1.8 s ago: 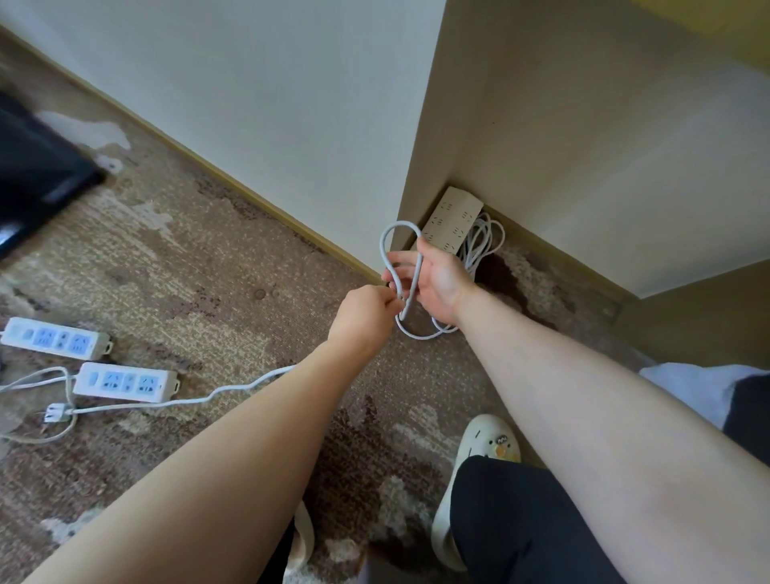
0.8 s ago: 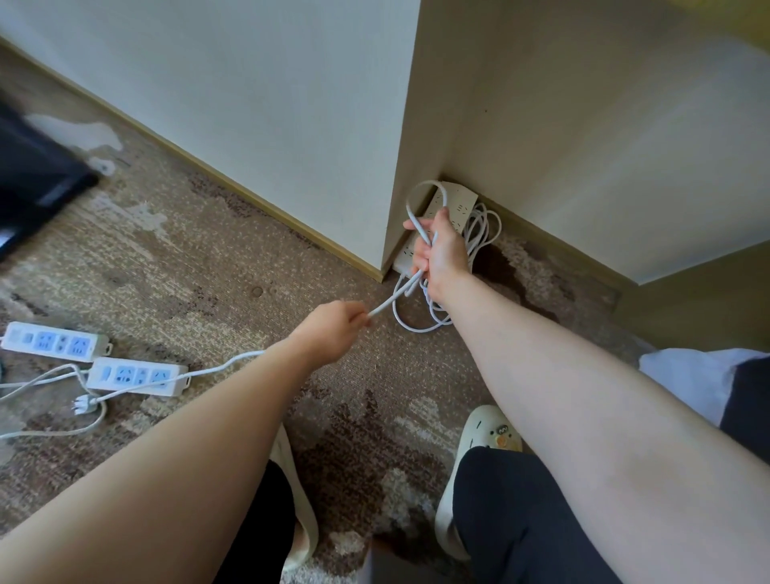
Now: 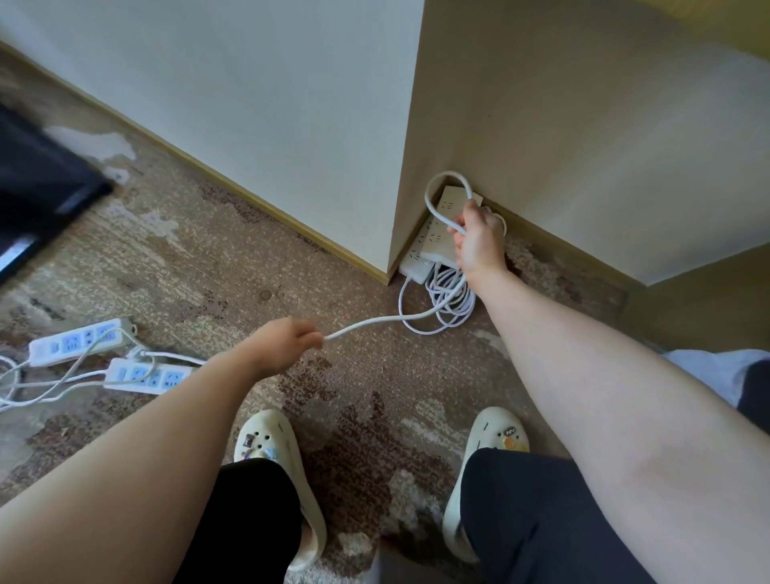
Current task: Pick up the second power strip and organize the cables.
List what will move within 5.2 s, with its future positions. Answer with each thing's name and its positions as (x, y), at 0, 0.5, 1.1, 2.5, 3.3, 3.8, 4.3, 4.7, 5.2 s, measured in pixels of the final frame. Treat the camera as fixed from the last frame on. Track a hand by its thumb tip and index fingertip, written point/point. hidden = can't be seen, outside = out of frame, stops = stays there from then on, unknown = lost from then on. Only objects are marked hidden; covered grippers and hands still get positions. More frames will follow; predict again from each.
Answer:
white power cord with plug: (455, 247) (452, 254) (446, 252) (426, 279) (435, 253) (426, 249) (413, 253) (408, 257) (414, 244)
left hand: (322, 334)/(319, 350) (362, 325)/(356, 341) (403, 294)/(392, 312) (388, 266)/(381, 272) (306, 281)/(309, 299) (347, 270)/(357, 281) (355, 259)/(365, 269) (376, 242)/(380, 255) (374, 291)/(380, 273)
right hand: (471, 205)/(460, 226) (435, 241)/(441, 241) (418, 238)/(425, 242) (402, 258)/(406, 285) (424, 242)/(422, 253) (415, 240)/(418, 256) (380, 265)/(393, 270) (380, 281)/(392, 278) (388, 256)/(388, 259)

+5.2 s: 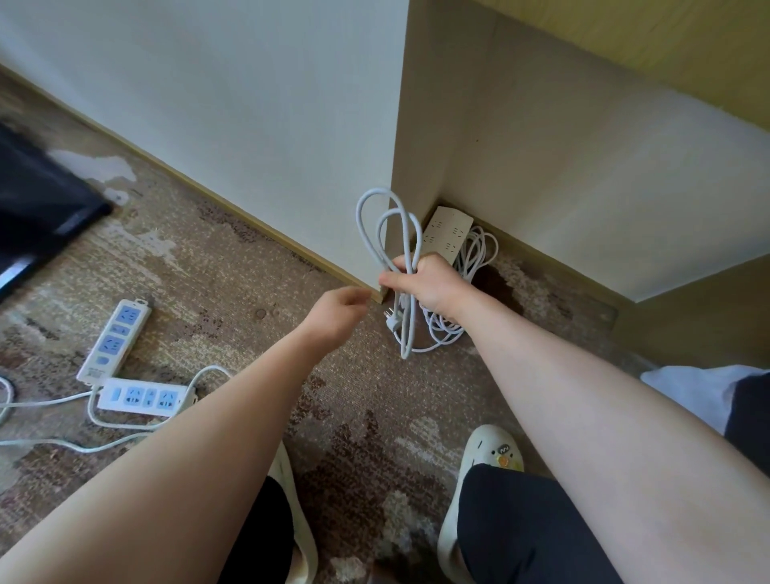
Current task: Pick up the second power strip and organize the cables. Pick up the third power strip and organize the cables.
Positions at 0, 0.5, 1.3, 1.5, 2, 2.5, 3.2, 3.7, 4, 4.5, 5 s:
white power cord with plug: (403, 265) (412, 259) (441, 267) (448, 282) (485, 295) (483, 294) (464, 281) (458, 278) (459, 283) (463, 313) (463, 313)
left hand: (365, 310)/(371, 293) (429, 345)/(402, 313) (421, 302)/(414, 310) (438, 332)/(426, 319) (424, 306)/(452, 283) (421, 283)/(444, 270) (423, 296)/(428, 262) (421, 301)/(427, 263) (417, 301)/(427, 263) (334, 360)/(345, 335) (111, 421)/(122, 395)
right hand: (378, 277)/(379, 280) (394, 266)/(395, 280) (416, 286)/(416, 290) (442, 270)/(435, 279) (485, 290)/(481, 296) (485, 282)/(491, 278) (463, 282)/(477, 266) (448, 294)/(463, 274) (459, 286)/(466, 259) (413, 330)/(405, 329) (169, 385)/(166, 385)

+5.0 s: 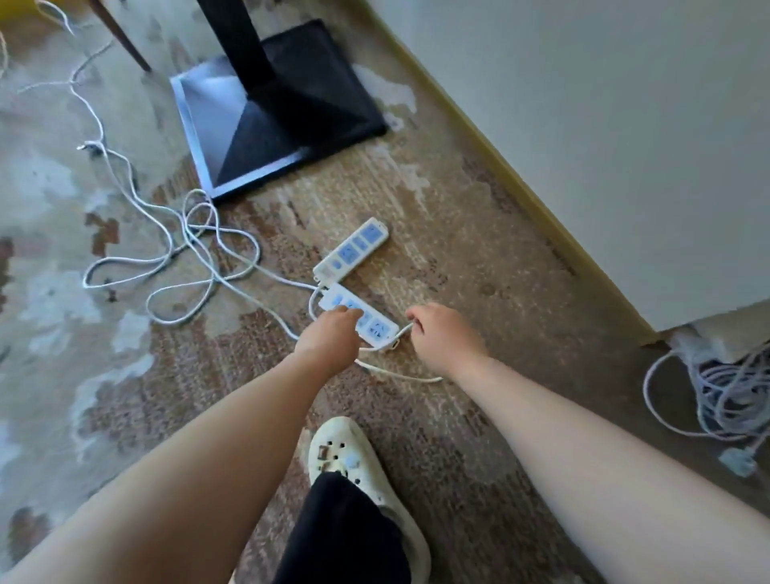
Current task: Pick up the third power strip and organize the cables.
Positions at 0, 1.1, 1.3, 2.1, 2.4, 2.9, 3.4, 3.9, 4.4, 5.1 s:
white power strip with blue sockets: (360, 317) (545, 237) outside hidden hidden hidden hidden hidden hidden outside
long white power strip cord: (229, 279) (396, 255) (441, 117) hidden hidden hidden hidden hidden hidden (742, 409)
left hand: (349, 327)/(360, 307) (448, 211)/(436, 238) outside/(603, 34) unknown
right hand: (418, 322)/(408, 319) (564, 293)/(577, 220) (730, 182)/outside unknown

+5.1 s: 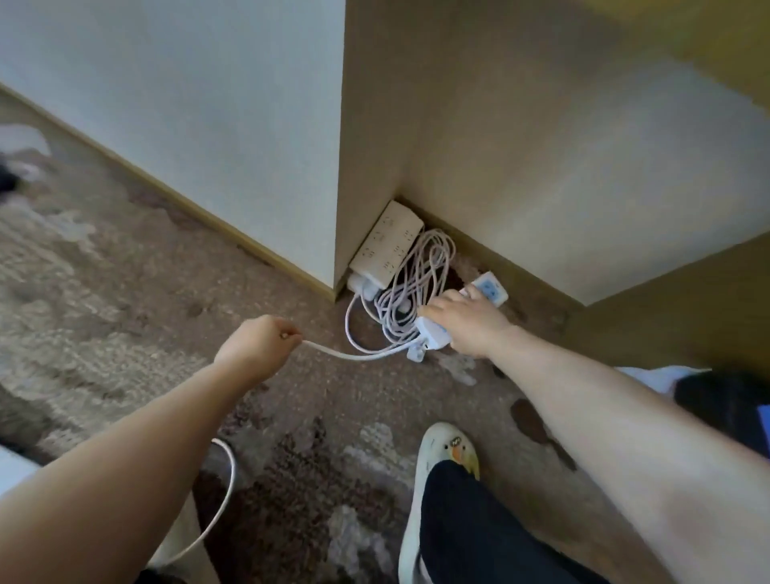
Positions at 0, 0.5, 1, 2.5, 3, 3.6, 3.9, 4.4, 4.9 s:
white power strip with blue sockets: (462, 309) (453, 310) (456, 303) (475, 274) stops
long white power strip cord: (301, 341) (356, 361) (374, 352) (367, 325) (352, 286) (394, 248) (388, 275) (424, 260) (421, 282)
left hand: (298, 331)/(300, 336) (347, 355)/(338, 369) (366, 346)/(373, 356) (336, 338)/(338, 353) (319, 288)/(329, 306) (356, 308)/(363, 326) (306, 328)/(313, 342) (390, 329)/(386, 349) (411, 344)/(396, 360)
right hand: (455, 328)/(418, 304) (457, 348)/(435, 313) (447, 332)/(444, 310) (408, 317)/(403, 323) (377, 288)/(379, 308) (432, 289)/(417, 294) (460, 280)/(444, 283) (462, 275)/(448, 275) (437, 285)/(421, 281)

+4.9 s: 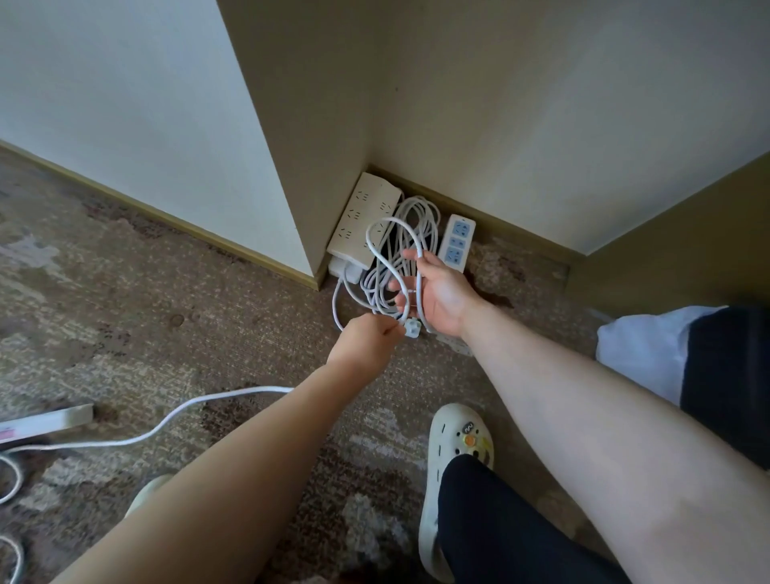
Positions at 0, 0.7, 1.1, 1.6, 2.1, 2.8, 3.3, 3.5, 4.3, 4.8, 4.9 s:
long white power strip cord: (397, 259) (427, 276) (435, 271) (436, 282) (436, 270) (408, 286) (410, 280) (428, 282) (453, 256) (458, 256) (451, 257)
left hand: (395, 327)/(380, 347) (368, 348)/(365, 361) (310, 364)/(316, 375) (362, 338)/(348, 358) (324, 326)/(323, 339) (392, 301)/(380, 319) (385, 300)/(374, 312) (325, 315)/(318, 332) (274, 297)/(282, 315) (278, 307)/(274, 336) (282, 293)/(280, 325)
right hand: (416, 259)/(398, 258) (427, 257)/(413, 259) (441, 246)/(428, 248) (433, 265)/(422, 253) (428, 256)/(429, 258) (398, 266)/(398, 273) (395, 261)/(397, 273) (412, 261)/(413, 274) (460, 231)/(459, 261) (459, 233)/(456, 262) (450, 235)/(448, 263)

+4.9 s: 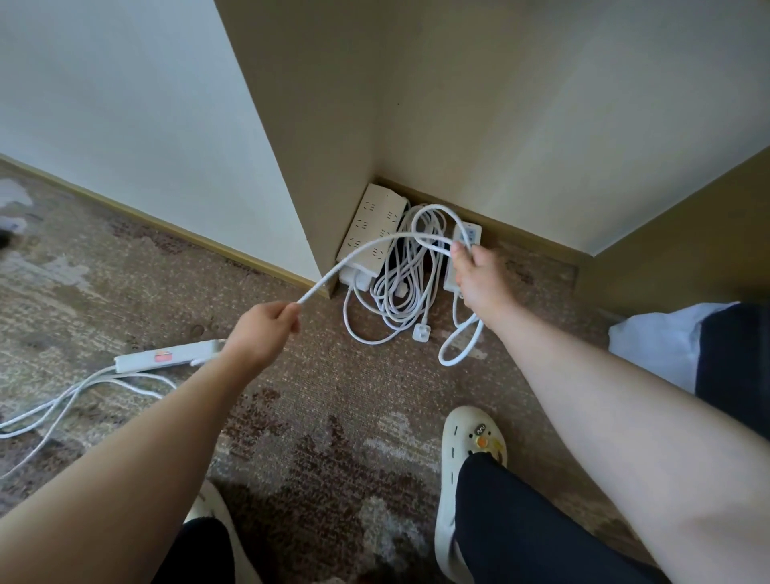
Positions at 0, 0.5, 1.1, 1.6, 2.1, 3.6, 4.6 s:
long white power strip cord: (455, 263) (459, 249) (484, 248) (435, 267) (436, 269) (461, 270) (445, 263)
left hand: (294, 302)/(294, 332) (338, 268)/(345, 301) (293, 294)/(300, 317) (403, 285)/(408, 309) (412, 315)/(408, 331) (299, 364)/(305, 377) (330, 358)/(313, 370)
right hand: (453, 241)/(453, 268) (465, 235)/(458, 263) (495, 224)/(479, 251) (433, 241)/(429, 275) (440, 236)/(430, 251) (443, 251)/(451, 256) (422, 248)/(431, 259)

